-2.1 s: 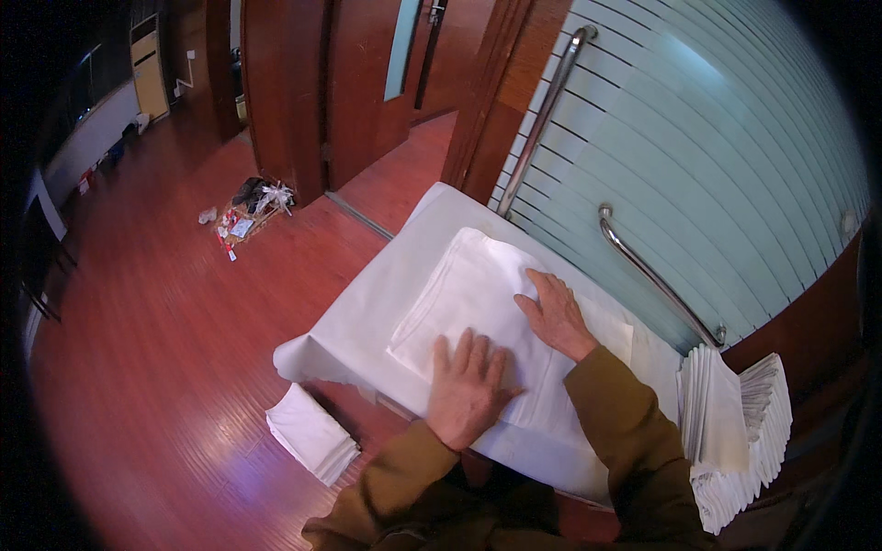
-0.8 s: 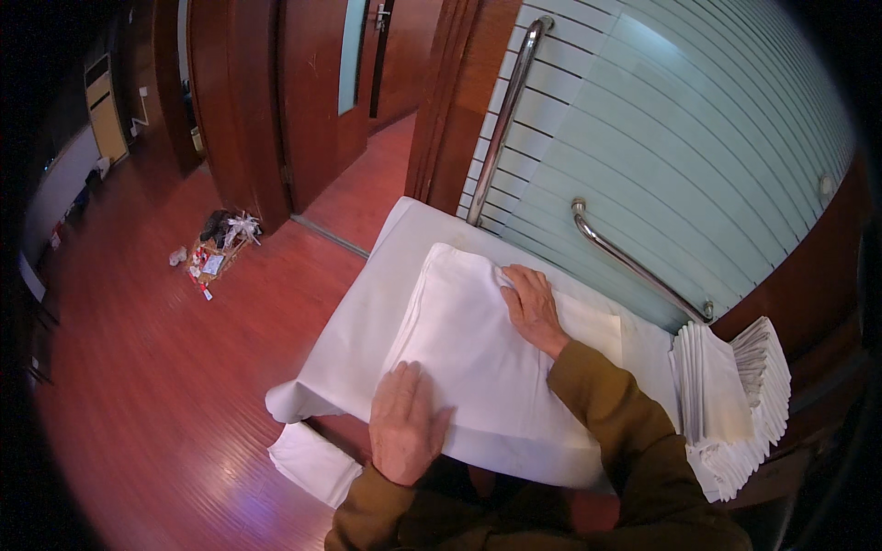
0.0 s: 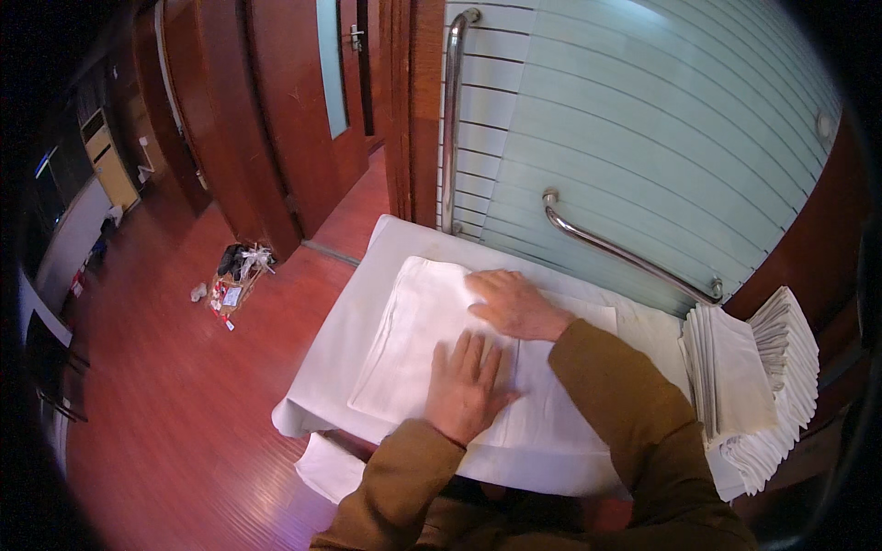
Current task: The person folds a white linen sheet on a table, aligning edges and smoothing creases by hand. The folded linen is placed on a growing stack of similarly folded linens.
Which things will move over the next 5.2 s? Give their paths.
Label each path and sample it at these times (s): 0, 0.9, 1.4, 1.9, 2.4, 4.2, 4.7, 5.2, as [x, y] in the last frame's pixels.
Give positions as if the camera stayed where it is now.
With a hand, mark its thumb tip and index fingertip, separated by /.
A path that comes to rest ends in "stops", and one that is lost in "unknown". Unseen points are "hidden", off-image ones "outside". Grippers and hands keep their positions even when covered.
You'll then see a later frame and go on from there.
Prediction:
left hand: [514, 392]/[499, 349] [506, 401]/[488, 362] [504, 399]/[483, 360] [498, 400]/[477, 356] [492, 398]/[474, 355] [601, 490]/[606, 445] [571, 432]/[572, 404] [570, 420]/[563, 378]
right hand: [473, 314]/[471, 283] [443, 321]/[441, 285] [499, 298]/[503, 266] [499, 368]/[496, 327] [546, 346]/[549, 309] [547, 351]/[543, 318] [514, 404]/[499, 367] [545, 343]/[549, 310]

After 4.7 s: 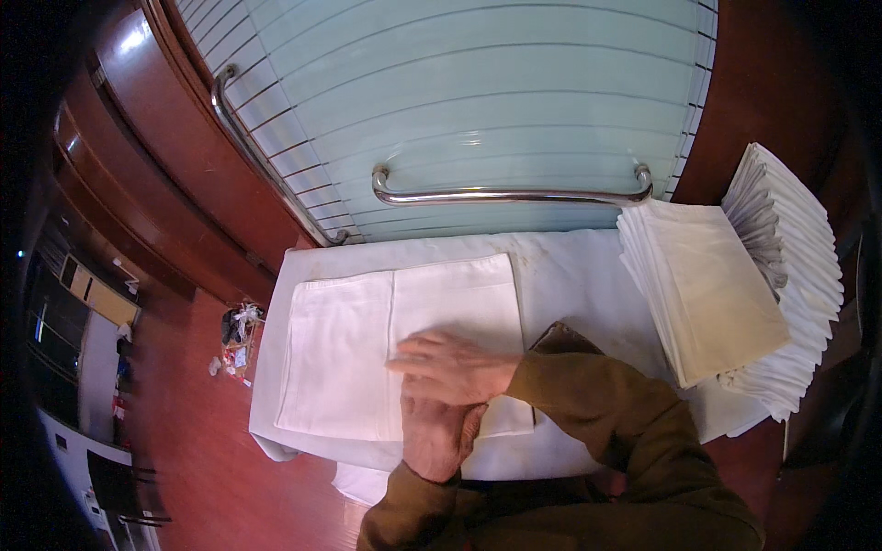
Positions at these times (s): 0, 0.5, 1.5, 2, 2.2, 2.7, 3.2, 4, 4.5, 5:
left hand: [484, 409]/[473, 380] [485, 394]/[458, 353] [385, 400]/[353, 377] [348, 398]/[316, 382] [341, 399]/[309, 383] [453, 436]/[434, 402] [507, 429]/[517, 404] [506, 426]/[512, 413] stops
right hand: [409, 393]/[391, 360] [448, 316]/[443, 280] [478, 294]/[475, 261] [483, 291]/[479, 258] [482, 291]/[479, 258] [474, 295]/[472, 261] [468, 295]/[466, 262] [463, 293]/[463, 266] [463, 305]/[457, 272] [547, 434]/[540, 419]

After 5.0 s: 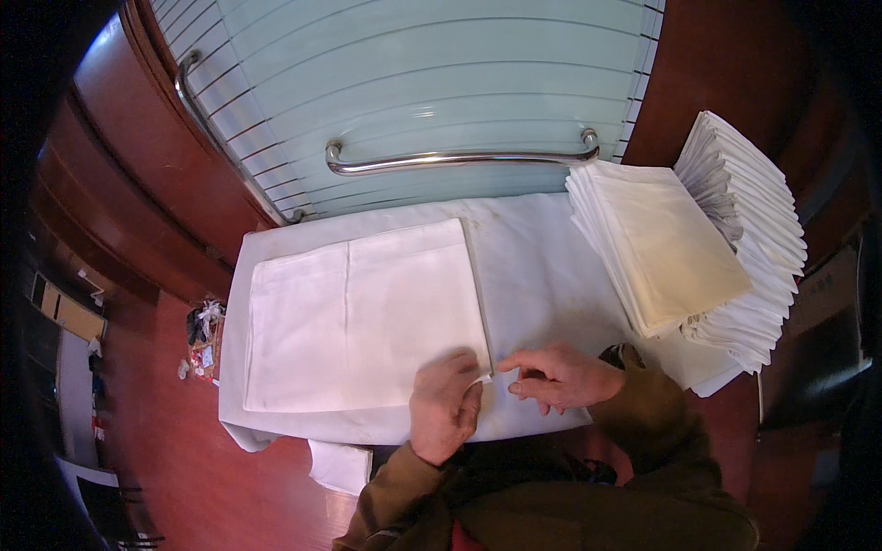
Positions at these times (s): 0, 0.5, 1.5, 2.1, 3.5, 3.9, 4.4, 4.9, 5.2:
left hand: [475, 388]/[477, 371] [473, 387]/[475, 372] [507, 432]/[494, 373] [502, 419]/[496, 383] [452, 392]/[448, 370] [453, 388]/[444, 369] [453, 377]/[450, 361] [450, 382]/[446, 348] [454, 385]/[448, 350]
right hand: [512, 391]/[504, 379] [503, 395]/[492, 379] [508, 397]/[500, 384] [459, 360]/[453, 351] [493, 384]/[480, 381] [490, 369]/[476, 361] [487, 367]/[479, 358] [489, 369]/[480, 364] [491, 360]/[483, 354]

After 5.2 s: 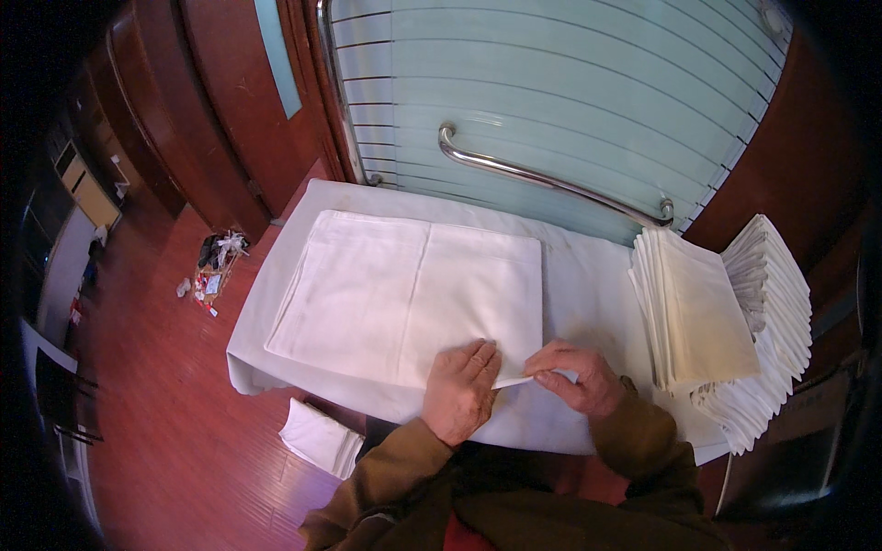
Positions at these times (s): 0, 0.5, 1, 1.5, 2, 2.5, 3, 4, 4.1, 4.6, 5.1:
white linen sheet: [411, 300] [411, 300] [416, 301] [413, 302] [467, 331] [482, 340] [482, 332] [427, 335] [425, 334] [423, 338] [421, 340]
left hand: [490, 388]/[499, 354] [482, 362]/[485, 345] [484, 373]/[487, 344] [482, 392]/[497, 359] [528, 433]/[556, 397] [499, 425]/[516, 374] [487, 417]/[485, 361] [385, 388]/[406, 385] [382, 384]/[403, 389] [366, 385]/[386, 389] [340, 376]/[353, 373]
right hand: [539, 373]/[533, 366] [532, 260]/[517, 269] [522, 243]/[517, 248] [522, 236]/[513, 244] [594, 254]/[579, 259] [608, 257]/[588, 259] [588, 218]/[575, 223] [404, 232]/[410, 248] [400, 232]/[407, 247] [388, 244]/[395, 254] [396, 250]/[401, 252]

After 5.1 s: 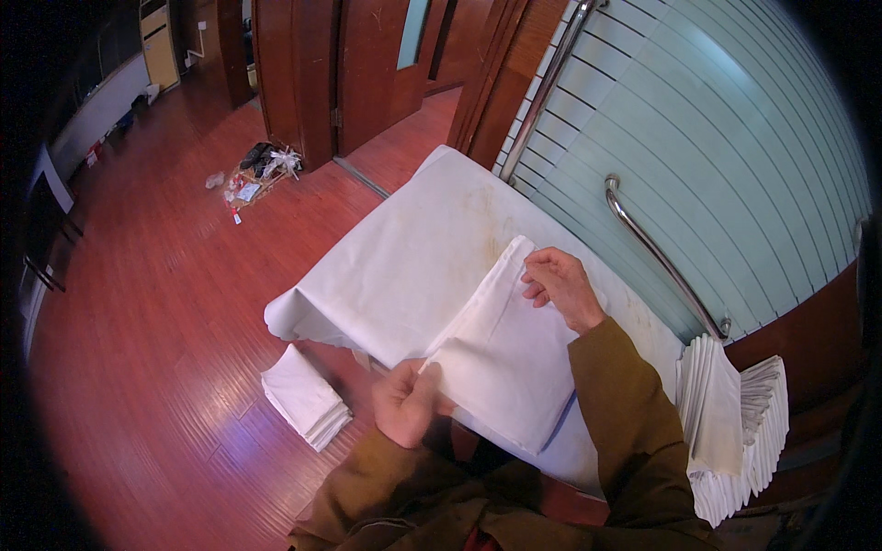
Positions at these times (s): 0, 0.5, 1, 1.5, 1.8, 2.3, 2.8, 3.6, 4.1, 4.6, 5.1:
white linen sheet: [507, 355] [515, 351] [513, 350] [514, 348] [513, 349] [508, 351] [504, 352] [529, 341] stops
left hand: [434, 367]/[444, 368] [433, 380]/[440, 356] [436, 381]/[440, 366] [432, 375]/[433, 368] [431, 368]/[425, 368] [434, 375]/[423, 364] [423, 375]/[420, 357] [479, 385]/[474, 350] [486, 381]/[486, 337] [469, 386]/[457, 344] [462, 381]/[464, 344]
right hand: [527, 264]/[525, 266] [527, 262]/[508, 251] [529, 261]/[521, 256] [527, 255]/[524, 249] [525, 252]/[526, 245] [525, 245]/[532, 239] [524, 244]/[530, 234] [492, 319]/[493, 285] [541, 311]/[542, 283] [552, 302]/[554, 279] [486, 362]/[478, 326]

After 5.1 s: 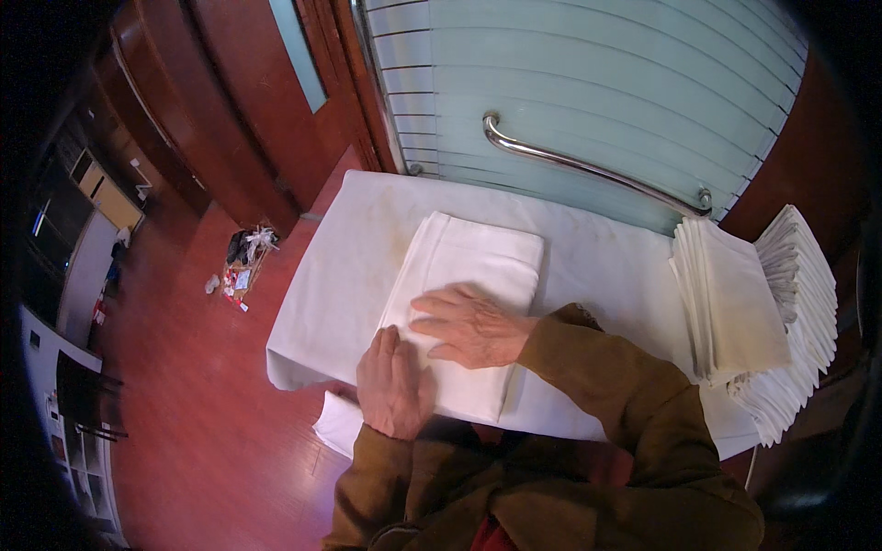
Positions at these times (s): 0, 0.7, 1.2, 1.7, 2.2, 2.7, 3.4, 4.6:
white linen sheet: [460, 314] [460, 314] [460, 314] [459, 311] [459, 312] [455, 315] [449, 320] [469, 360]
left hand: [423, 372]/[405, 340] [426, 376]/[412, 338] [493, 421]/[475, 369] [477, 411]/[475, 374] [474, 419]/[481, 392] [489, 432]/[493, 401] [406, 386]/[420, 399] [407, 433]/[451, 406]
right hand: [438, 347]/[415, 318] [483, 263]/[475, 236] [510, 246]/[508, 220] [522, 244]/[529, 244] [521, 237]/[531, 239] [520, 245]/[529, 240] [545, 240]/[553, 224] [554, 326]/[543, 317]

